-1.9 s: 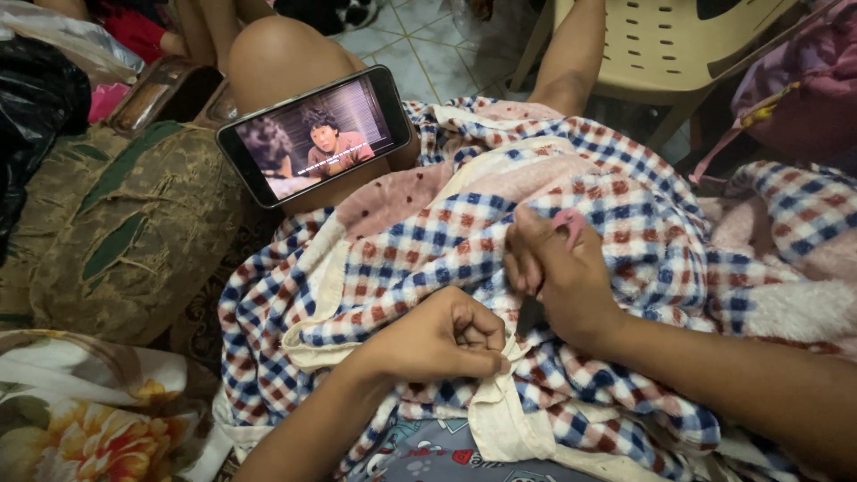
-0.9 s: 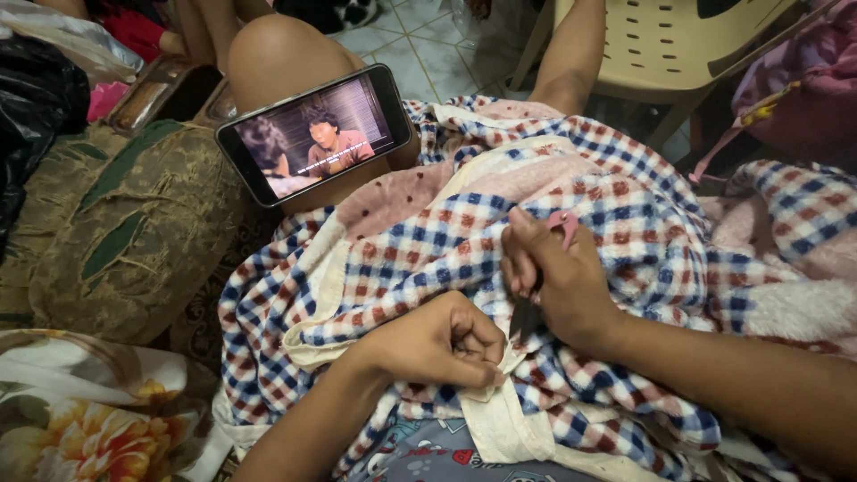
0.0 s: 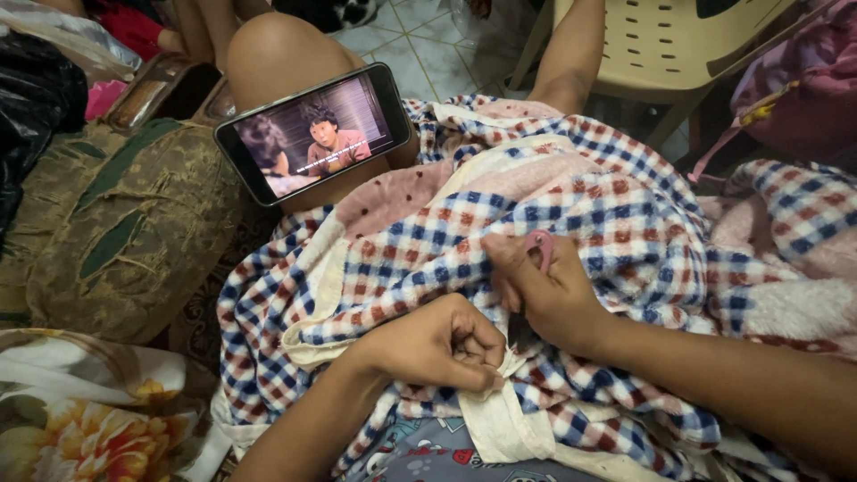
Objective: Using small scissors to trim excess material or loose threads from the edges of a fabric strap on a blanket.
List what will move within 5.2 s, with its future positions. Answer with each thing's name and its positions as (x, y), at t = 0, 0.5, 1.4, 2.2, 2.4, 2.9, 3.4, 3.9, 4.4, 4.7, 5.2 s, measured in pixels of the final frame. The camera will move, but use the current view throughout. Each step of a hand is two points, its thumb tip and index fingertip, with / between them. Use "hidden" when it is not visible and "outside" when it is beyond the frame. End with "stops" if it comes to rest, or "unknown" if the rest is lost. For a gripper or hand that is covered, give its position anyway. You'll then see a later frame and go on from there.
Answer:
small pink thread snips: (530, 285) (528, 293) (529, 284) (521, 286) (516, 288) (527, 273) (537, 353) (722, 259) (588, 233) (586, 267) (637, 269)
left hand: (493, 390)/(470, 390) (491, 398)/(467, 399) (480, 405)/(456, 403) (478, 409)/(448, 400) (478, 410)/(456, 403) (474, 414)/(446, 406) (449, 366)/(420, 363) (495, 360)/(530, 352) (539, 363)/(524, 348) (549, 367)/(534, 356) (553, 369)/(545, 372)
right hand: (494, 245)/(507, 305) (486, 264)/(508, 314) (501, 231)/(514, 292) (486, 246)/(506, 309) (474, 256)/(495, 313) (485, 243)/(523, 295) (534, 350)/(534, 322) (680, 320)/(699, 264) (660, 177)/(583, 200) (641, 209)/(581, 242) (611, 234)/(603, 264)

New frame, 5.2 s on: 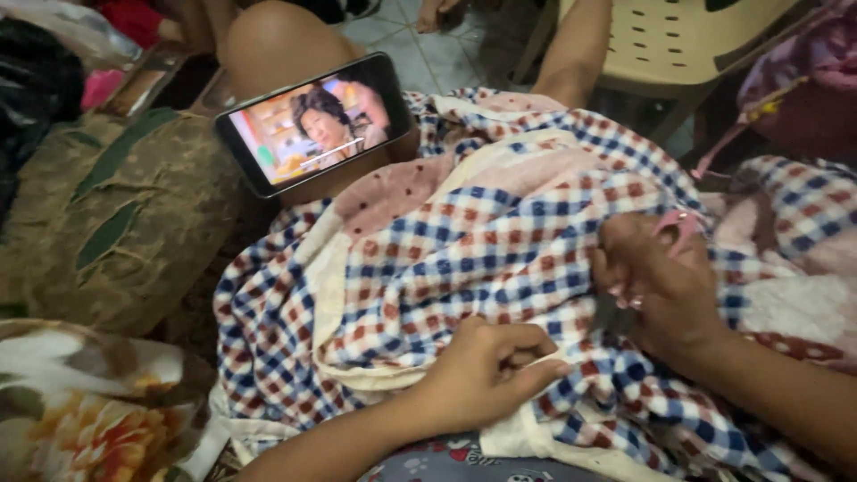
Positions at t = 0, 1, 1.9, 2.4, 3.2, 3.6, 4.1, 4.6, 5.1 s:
small pink thread snips: (645, 268) (606, 284) (577, 294) (587, 283) (580, 293) (567, 297) (580, 290) (556, 302) (624, 271)
left hand: (558, 368)/(549, 371) (559, 402)/(522, 385) (560, 426)/(501, 394) (547, 436)/(490, 390) (542, 437)/(488, 395) (538, 441)/(488, 399) (524, 454)/(475, 398) (515, 460)/(471, 401) (501, 454)/(457, 398)
right hand: (619, 231)/(611, 262) (561, 245)/(577, 299) (526, 271)/(574, 309) (544, 250)/(567, 301) (528, 267)/(558, 318) (519, 270)/(552, 320) (539, 253)/(559, 303) (524, 265)/(555, 306) (570, 261)/(564, 254)

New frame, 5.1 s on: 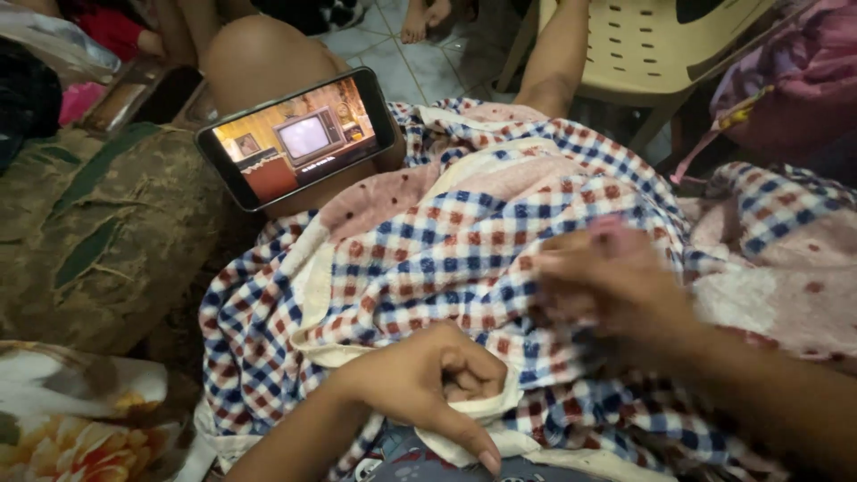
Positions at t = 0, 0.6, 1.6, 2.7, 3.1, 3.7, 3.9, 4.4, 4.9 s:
small pink thread snips: (603, 274) (693, 377) (540, 282) (492, 296) (510, 279) (489, 293) (484, 301) (477, 307) (487, 301)
checkered fleece blanket with cream trim: (493, 276) (477, 280) (475, 275) stops
left hand: (484, 461)/(441, 405) (427, 453)/(401, 442) (464, 388)/(419, 391) (474, 414)/(459, 416) (462, 428)/(445, 429) (451, 431)/(423, 427) (454, 432)/(423, 427) (448, 435)/(421, 428) (446, 444)/(415, 434)
right hand: (550, 266)/(545, 259) (641, 304)/(669, 364) (523, 244)/(520, 286) (460, 293)/(498, 312) (466, 269)/(497, 296) (450, 288)/(490, 310) (447, 298)/(477, 322) (447, 311)/(477, 326) (449, 294)/(484, 316)

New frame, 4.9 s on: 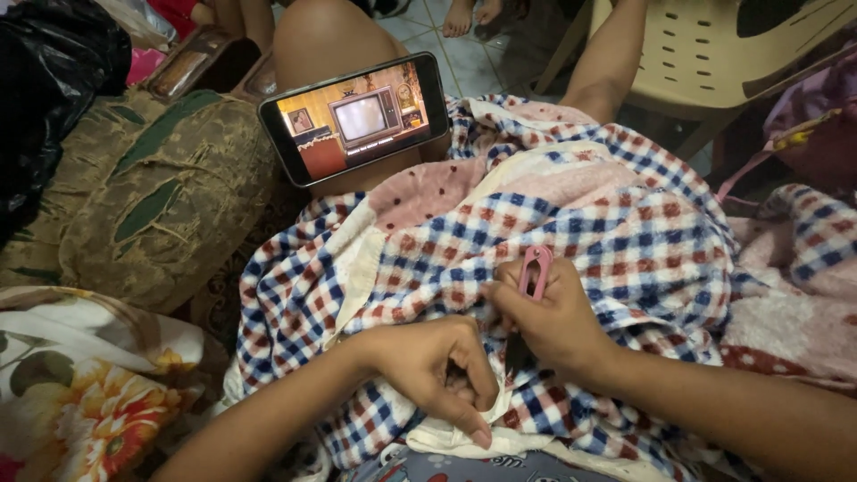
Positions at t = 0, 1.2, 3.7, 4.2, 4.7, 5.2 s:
checkered fleece blanket with cream trim: (524, 273) (519, 272) hidden (643, 325) (704, 456) (562, 332)
left hand: (479, 441)/(448, 428) (464, 450)/(453, 438) unknown
right hand: (488, 291)/(524, 317) (478, 305)/(508, 328) unknown

